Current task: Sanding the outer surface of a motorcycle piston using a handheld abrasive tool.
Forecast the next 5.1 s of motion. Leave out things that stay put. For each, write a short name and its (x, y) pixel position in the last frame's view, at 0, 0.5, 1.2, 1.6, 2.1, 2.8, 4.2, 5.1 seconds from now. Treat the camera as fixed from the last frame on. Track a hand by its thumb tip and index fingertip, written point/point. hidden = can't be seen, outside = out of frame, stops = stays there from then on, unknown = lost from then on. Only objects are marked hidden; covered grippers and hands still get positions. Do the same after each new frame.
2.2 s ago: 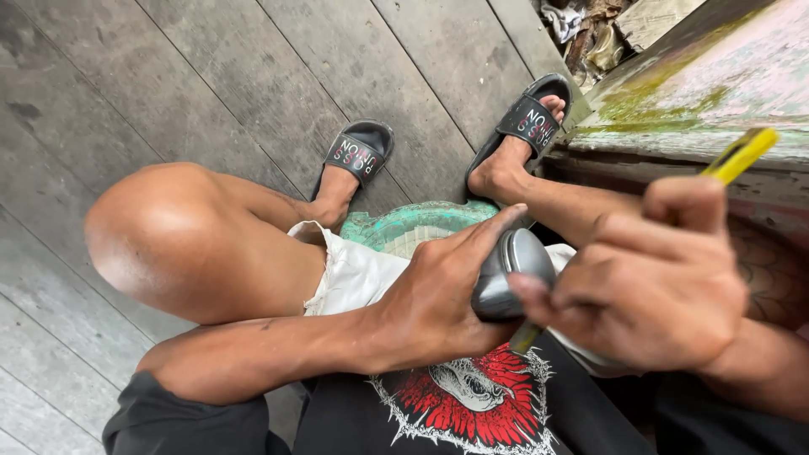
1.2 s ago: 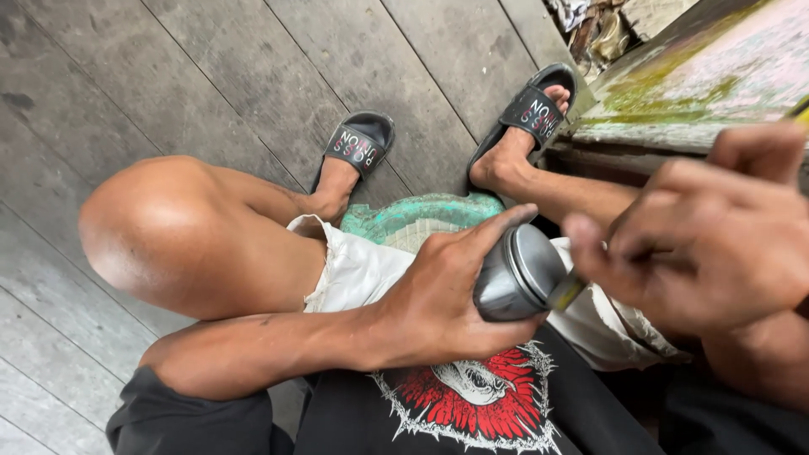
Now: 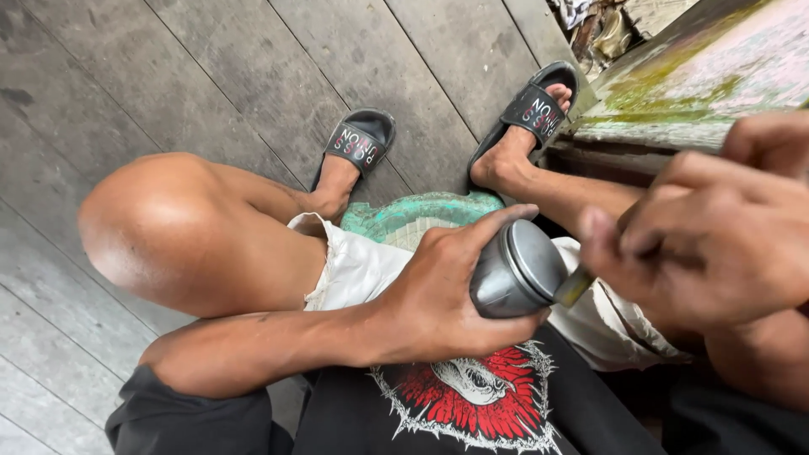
silver motorcycle piston: (516, 270) (516, 278) (519, 269) (523, 278) (521, 277) (521, 278) (518, 294) (519, 287)
yellow abrasive stick tool: (693, 197) (682, 206) (698, 200) (693, 198) (689, 208) (683, 202) (658, 241) (668, 229)
left hand: (530, 315)/(533, 216) (530, 320)/(535, 223) (532, 318)/(539, 220) (532, 332)/(545, 227) (533, 328)/(543, 225) (534, 332)/(543, 231) (532, 356)/(560, 267) (531, 343)/(556, 260)
right hand: (586, 211)/(616, 256) (583, 215)/(612, 259) (599, 215)/(631, 269) (586, 231)/(624, 276) (595, 225)/(636, 286) (597, 222)/(629, 268) (596, 242)/(628, 304) (593, 234)/(626, 295)

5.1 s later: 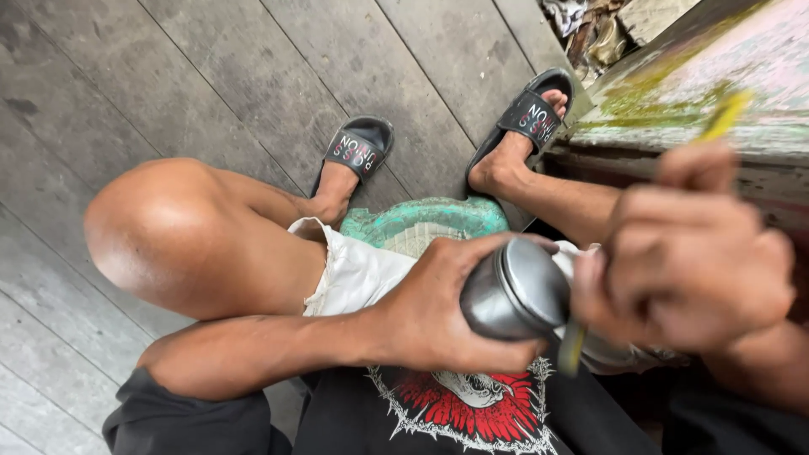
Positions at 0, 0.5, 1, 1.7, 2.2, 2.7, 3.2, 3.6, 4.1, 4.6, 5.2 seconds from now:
silver motorcycle piston: (513, 291) (510, 292) (511, 285) (515, 270) (516, 271) (516, 276) (518, 275) (520, 271) (522, 264) (527, 259) (521, 253)
yellow abrasive stick tool: (655, 233) (628, 258) (662, 238) (667, 228) (682, 203) (665, 231) (668, 235) (662, 229) (653, 230) (676, 203) (633, 228)
left hand: (525, 346)/(549, 264) (520, 353)/(549, 263) (519, 335)/(530, 227) (516, 316)/(526, 207) (518, 317)/(526, 199) (521, 312)/(522, 192) (513, 308)/(520, 194) (511, 296)/(520, 188) (494, 253)/(516, 179) (498, 248)/(515, 175) (509, 268)/(517, 175)
right hand: (583, 237)/(616, 296) (571, 269)/(614, 319) (574, 242)/(604, 305) (580, 235)/(599, 300) (596, 214)/(612, 280) (601, 217)/(617, 287) (589, 224)/(607, 294) (597, 208)/(607, 282) (596, 209)/(601, 288) (594, 214)/(606, 291) (596, 197)/(607, 272)

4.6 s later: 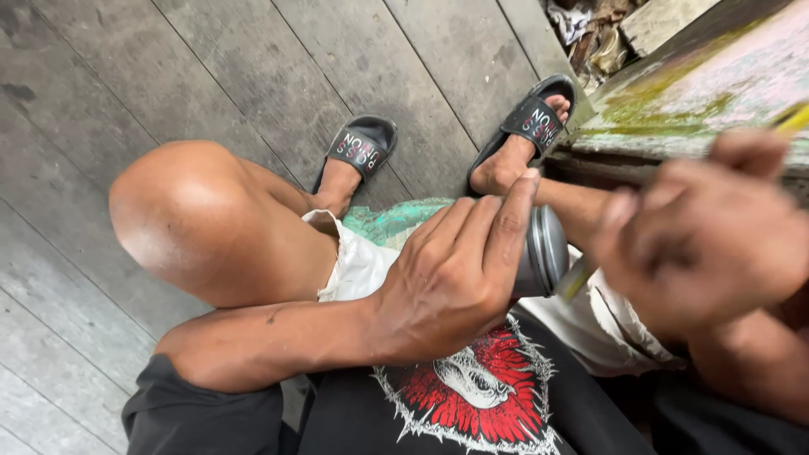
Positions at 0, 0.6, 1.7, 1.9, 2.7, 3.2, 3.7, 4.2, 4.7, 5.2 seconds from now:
silver motorcycle piston: (537, 254) (531, 248) (517, 257) (506, 247) (526, 270) (520, 262) (518, 259) (513, 260) (516, 270) (520, 269)
yellow abrasive stick tool: (690, 200) (645, 225) (742, 228) (719, 238) (652, 214) (663, 201) (667, 197) (668, 235) (675, 233) (686, 203)
left hand: (508, 243)/(527, 169) (517, 264)/(530, 169) (540, 327)/(548, 229) (533, 304)/(528, 226) (532, 313)/(540, 238) (541, 297)/(538, 217) (546, 278)/(535, 213) (540, 302)/(532, 214) (528, 316)/(536, 230) (549, 305)/(540, 210)
right hand: (606, 211)/(616, 287) (607, 193)/(617, 269) (670, 202)/(700, 185) (643, 224)/(675, 197) (550, 246)/(564, 264) (554, 217)/(572, 266) (565, 218)/(594, 263) (577, 221)/(609, 285) (573, 245)/(592, 285) (594, 224)/(613, 276)

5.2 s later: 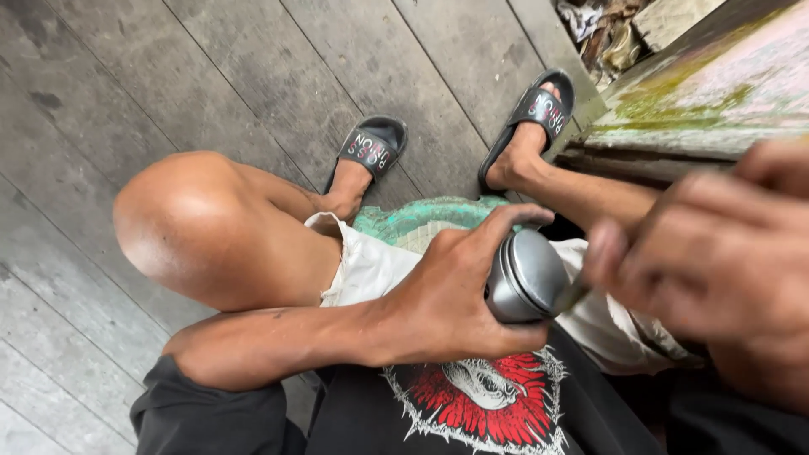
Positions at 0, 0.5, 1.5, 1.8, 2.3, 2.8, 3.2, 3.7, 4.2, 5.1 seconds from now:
yellow abrasive stick tool: (693, 211) (694, 205) (692, 233) (671, 244) (703, 228) (697, 224) (685, 229) (652, 242) (618, 264) (620, 256)
left hand: (554, 313)/(545, 218) (539, 321)/(542, 208) (539, 325)/(546, 205) (542, 330)/(548, 215) (547, 327)/(548, 208) (533, 326)/(545, 206) (545, 322)/(549, 220) (537, 323)/(549, 218) (531, 327)/(546, 216) (528, 325)/(542, 216)
right hand: (600, 231)/(620, 285) (596, 230)/(611, 282) (601, 222)/(613, 268) (579, 241)/(600, 292) (607, 234)/(613, 285) (591, 237)/(607, 295) (569, 257)/(587, 317) (567, 237)/(586, 290) (558, 257)/(572, 313) (547, 257)/(568, 302)

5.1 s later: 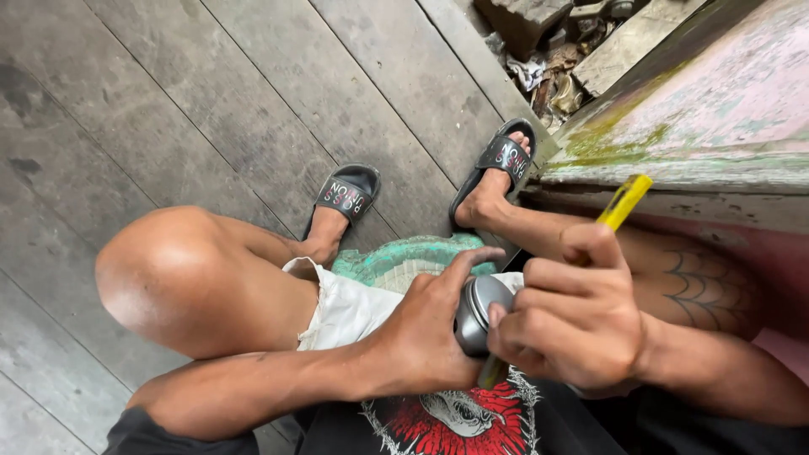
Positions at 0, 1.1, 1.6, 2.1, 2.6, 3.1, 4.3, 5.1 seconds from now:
silver motorcycle piston: (480, 316) (478, 325) (484, 307) (492, 293) (496, 289) (486, 281) (488, 281) (496, 281)
yellow abrasive stick tool: (564, 282) (561, 286) (582, 277) (625, 243) (621, 242) (584, 260) (571, 259) (600, 212)
left hand: (497, 351)/(501, 249) (497, 357)/(504, 267) (503, 335)/(497, 231) (500, 323)/(473, 199) (500, 307)/(473, 193) (485, 303)/(471, 188) (494, 302)/(469, 186) (497, 307)/(472, 188)
right hand: (503, 286)/(524, 326) (502, 282)/(523, 330) (519, 270)/(538, 322) (547, 251)/(554, 313) (550, 239)/(558, 294) (532, 239)/(536, 296) (523, 240)/(530, 294) (526, 221)/(538, 271)

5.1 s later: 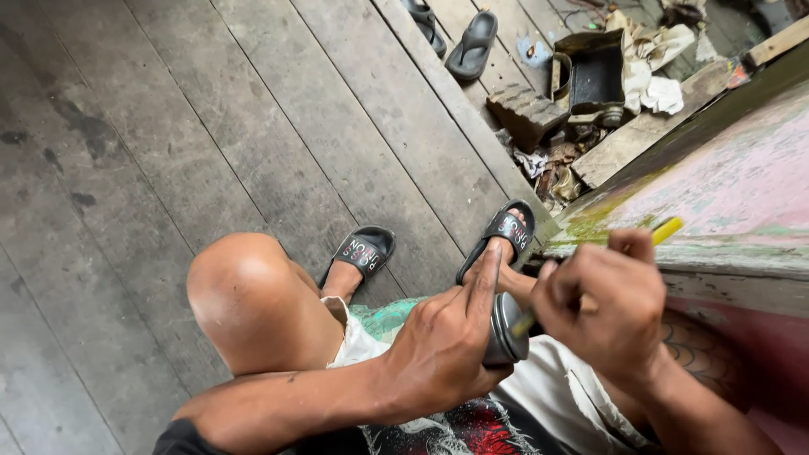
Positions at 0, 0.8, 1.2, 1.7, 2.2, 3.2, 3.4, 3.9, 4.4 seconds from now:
silver motorcycle piston: (504, 330) (482, 326) (487, 336) (484, 336) (477, 336) (476, 330) (472, 323) (511, 327) (552, 396)
yellow abrasive stick tool: (595, 276) (592, 298) (592, 294) (596, 323) (590, 344) (593, 332) (606, 303) (655, 320) (661, 439)
left hand: (503, 355)/(488, 246) (509, 372)/(488, 283) (504, 377)/(513, 332) (498, 383)/(510, 314) (493, 383)/(505, 319) (490, 306)/(506, 291) (483, 297)/(496, 295) (516, 294)/(535, 304) (578, 371)/(585, 364)
right hand: (533, 278)/(542, 322) (559, 309)/(568, 292) (560, 330)/(555, 300) (565, 323)/(570, 294) (556, 353)/(560, 325) (536, 331)/(551, 310) (534, 316)/(549, 300) (568, 320)/(585, 303) (613, 419)/(630, 399)

